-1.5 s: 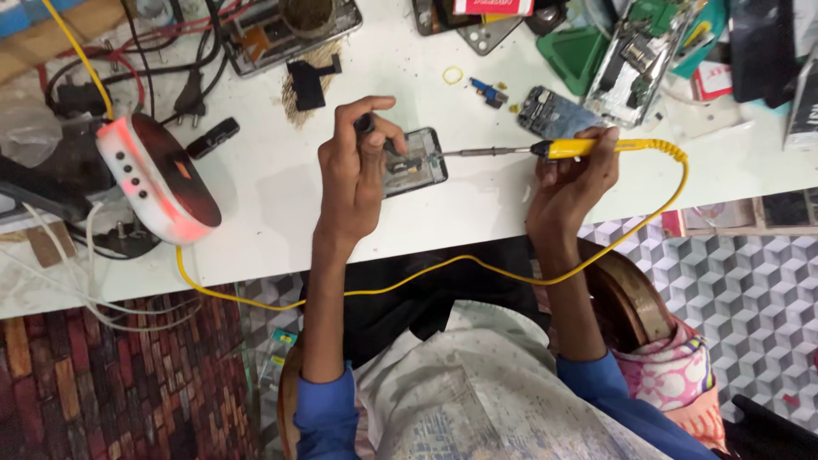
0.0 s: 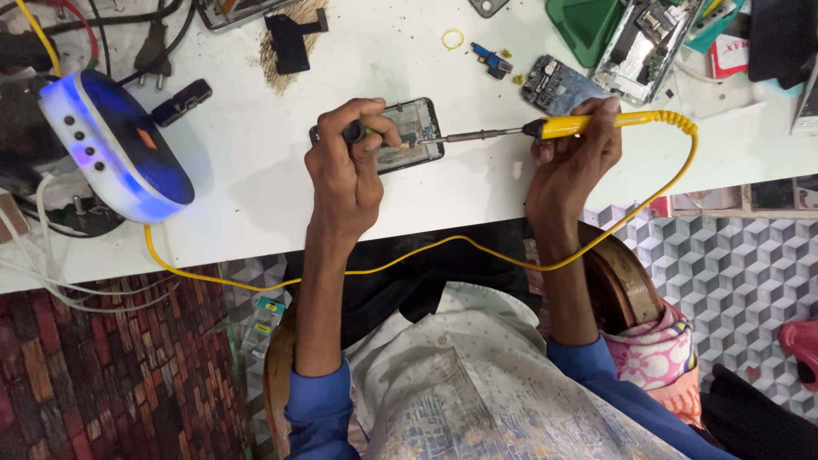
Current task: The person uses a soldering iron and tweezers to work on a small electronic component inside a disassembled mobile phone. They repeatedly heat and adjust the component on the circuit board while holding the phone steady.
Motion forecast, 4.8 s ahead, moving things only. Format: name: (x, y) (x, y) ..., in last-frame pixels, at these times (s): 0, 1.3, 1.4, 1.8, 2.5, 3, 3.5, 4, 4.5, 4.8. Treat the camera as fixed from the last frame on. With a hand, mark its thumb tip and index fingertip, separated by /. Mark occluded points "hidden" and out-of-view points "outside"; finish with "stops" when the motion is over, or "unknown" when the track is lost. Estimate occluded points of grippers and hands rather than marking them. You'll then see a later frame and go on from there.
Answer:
yellow soldering iron: (560, 126) (649, 148) (651, 156) (590, 159) (554, 144) (551, 141) (552, 145) (551, 149) (538, 160) (536, 161)
black-handled precision screwdriver: (358, 133) (375, 114) (375, 112) (376, 121) (371, 121) (367, 119) (370, 119) (371, 98) (368, 96) (364, 98)
left hand: (372, 129)/(376, 105) (388, 110)/(384, 62) (389, 110)/(384, 61) (389, 113)/(381, 65) (374, 114)/(370, 67) (369, 115)/(363, 66) (370, 115)/(363, 67) (373, 95)/(369, 53) (376, 93)/(362, 49) (369, 94)/(349, 50)
right hand: (621, 109)/(580, 122) (691, 160)/(661, 142) (696, 167)/(666, 148) (650, 148)/(620, 153) (598, 128)/(574, 139) (598, 126)/(573, 136) (598, 130)/(575, 140) (597, 131)/(574, 143) (581, 142)/(560, 150) (581, 145)/(562, 153)

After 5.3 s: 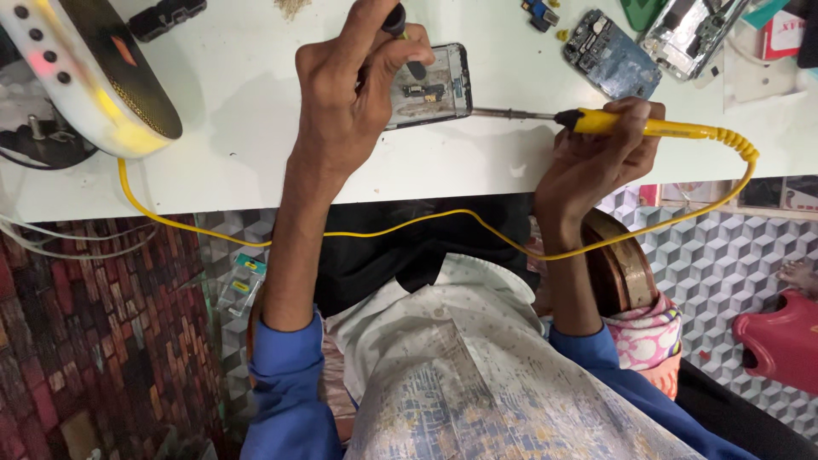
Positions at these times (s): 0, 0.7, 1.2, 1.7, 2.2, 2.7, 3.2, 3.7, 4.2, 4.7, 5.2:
yellow soldering iron: (591, 121) (623, 109) (623, 104) (631, 111) (630, 117) (640, 117) (640, 118) (617, 117) (609, 117) (597, 121) (586, 120)
black-handled precision screwdriver: (403, 36) (403, 34) (381, 33) (432, 77) (447, 75) (406, 81) (360, 66) (309, 48) (382, 53) (388, 49) (378, 53)
left hand: (408, 33)/outside (406, 36)/outside (388, 31)/outside (474, 72)/outside (485, 65)/(474, 32) (453, 47)/(440, 35) (316, 3)/(267, 10) (294, 65)/(263, 6) (383, 42)/outside (401, 33)/(376, 7) (400, 47)/(365, 26)
right hand: (646, 115)/(614, 121) (688, 116)/(646, 107) (686, 118)/(645, 102) (688, 125)/(643, 111) (684, 126)/(643, 114) (690, 129)/(651, 115) (691, 130)/(650, 114) (678, 126)/(639, 117) (666, 121)/(633, 116) (656, 122)/(621, 121) (639, 116)/(606, 121)

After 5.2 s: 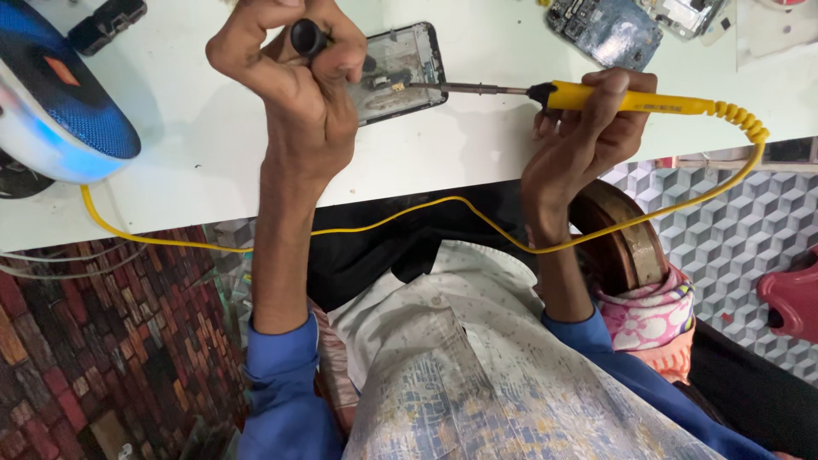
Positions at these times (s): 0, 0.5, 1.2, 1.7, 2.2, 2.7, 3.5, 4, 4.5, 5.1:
yellow soldering iron: (567, 96) (572, 93) (588, 96) (602, 95) (603, 96) (597, 94) (577, 83) (581, 82) (576, 86) (599, 76)
black-handled precision screwdriver: (317, 46) (314, 45) (329, 77) (305, 102) (294, 55) (312, 42) (314, 58) (313, 57) (329, 45) (348, 1)
small phone flex-cable component: (386, 83) (383, 74) (385, 60) (388, 67) (388, 67) (388, 67) (392, 65) (397, 63) (396, 67) (400, 60)
left hand: (342, 37)/(295, 18) (334, 44)/(277, 21) (344, 93)/(290, 54) (312, 107)/(255, 79) (303, 57)/(240, 29) (324, 48)/(274, 21) (335, 45)/(290, 40) (321, 49)/(280, 48) (350, 36)/(314, 19) (376, 10)/outside
right hand: (623, 87)/(591, 94) (630, 92)/(593, 95) (652, 96)/(616, 93) (671, 97)/(627, 92) (664, 97)/(626, 94) (659, 92)/(621, 89) (631, 79)/(598, 76) (633, 81)/(598, 76) (631, 78)/(598, 76) (656, 72)/(614, 74)

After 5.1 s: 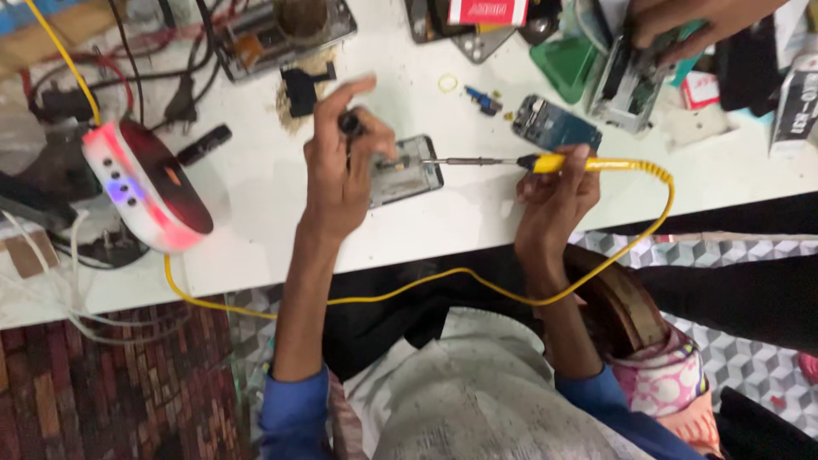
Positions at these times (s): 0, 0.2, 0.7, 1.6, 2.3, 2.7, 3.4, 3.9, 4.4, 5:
yellow soldering iron: (550, 162) (553, 161) (538, 163) stops
black-handled precision screwdriver: (357, 129) (349, 128) (353, 142) (351, 142) (351, 138) (354, 138) (342, 136) (341, 136) (347, 141) (341, 143)
small phone flex-cable component: (392, 162) (392, 162) (393, 163) (389, 161) (384, 163) (384, 158) (370, 164) (371, 164) (374, 165) (379, 165)
left hand: (375, 133)/(361, 91) (356, 130)/(335, 65) (364, 133)/(363, 100) (369, 138)/(346, 109) (360, 131)/(356, 116) (366, 134)/(361, 116) (352, 132)/(351, 118) (355, 138)/(356, 116) (358, 140)/(360, 119) (352, 148)/(353, 118)
right hand: (589, 156)/(561, 160) (594, 151)/(565, 154) (574, 154)/(551, 157) (575, 156)/(553, 156) (572, 156)/(548, 155) stops

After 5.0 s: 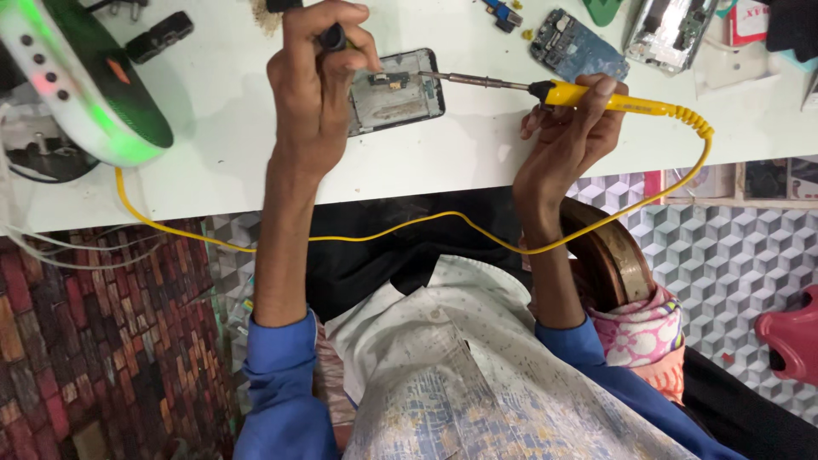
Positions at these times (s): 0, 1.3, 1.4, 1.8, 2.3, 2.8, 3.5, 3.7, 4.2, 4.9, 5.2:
yellow soldering iron: (565, 93) (567, 73) (573, 75) (557, 78) (552, 78) (551, 75) (553, 78) (553, 79) (533, 69) (510, 67) (500, 66)
black-handled precision screwdriver: (343, 43) (366, 57) (366, 57) (363, 47) (366, 48) (356, 42) (359, 43) (361, 44) (360, 49) (365, 49) (371, 50)
left hand: (357, 51)/(359, 10) (381, 56)/(387, 11) (381, 56)/(387, 10) (380, 50)/(383, 5) (384, 50)/outside (385, 49)/(374, 1) (381, 46)/(379, 6) (379, 47)/(379, 3) (375, 46)/outside (381, 50)/outside (379, 51)/(387, 7)
right hand: (611, 88)/(579, 85) (621, 63)/(587, 68) (622, 63)/(587, 67) (607, 64)/(575, 72) (601, 61)/(571, 74) (598, 60)/(570, 67) (599, 60)/(572, 69) (598, 63)/(570, 74) (565, 43)/(554, 54) (481, 54)/(497, 62) (471, 60)/(485, 67)

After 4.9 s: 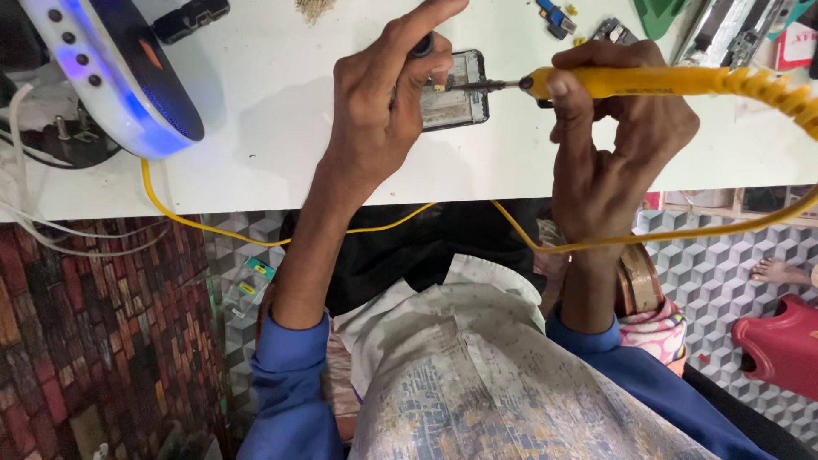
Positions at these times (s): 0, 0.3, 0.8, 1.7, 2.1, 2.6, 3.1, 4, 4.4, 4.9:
yellow soldering iron: (582, 83) (575, 82) (583, 93) (583, 99) (625, 114) outside outside outside outside outside
black-handled precision screwdriver: (423, 47) (428, 48) (420, 47) (412, 45) (407, 38) (416, 37) (424, 37) (422, 41) (417, 40) (416, 32)
small phone flex-cable component: (438, 84) (440, 85) (441, 86) (438, 85) (439, 85) (455, 81) (463, 80) (460, 83) (458, 86) (458, 78)
left hand: (435, 48)/outside (432, 50)/(456, 6) (428, 48)/outside (421, 51)/outside (416, 38)/outside (424, 40)/outside (433, 45)/outside (437, 45)/outside (437, 44)/outside (429, 39)/outside
right hand: (555, 67)/(564, 75) (546, 72)/(555, 80) (547, 81)/(568, 76) (547, 98)/(576, 100) (637, 98)/(626, 95) outside outside outside outside outside

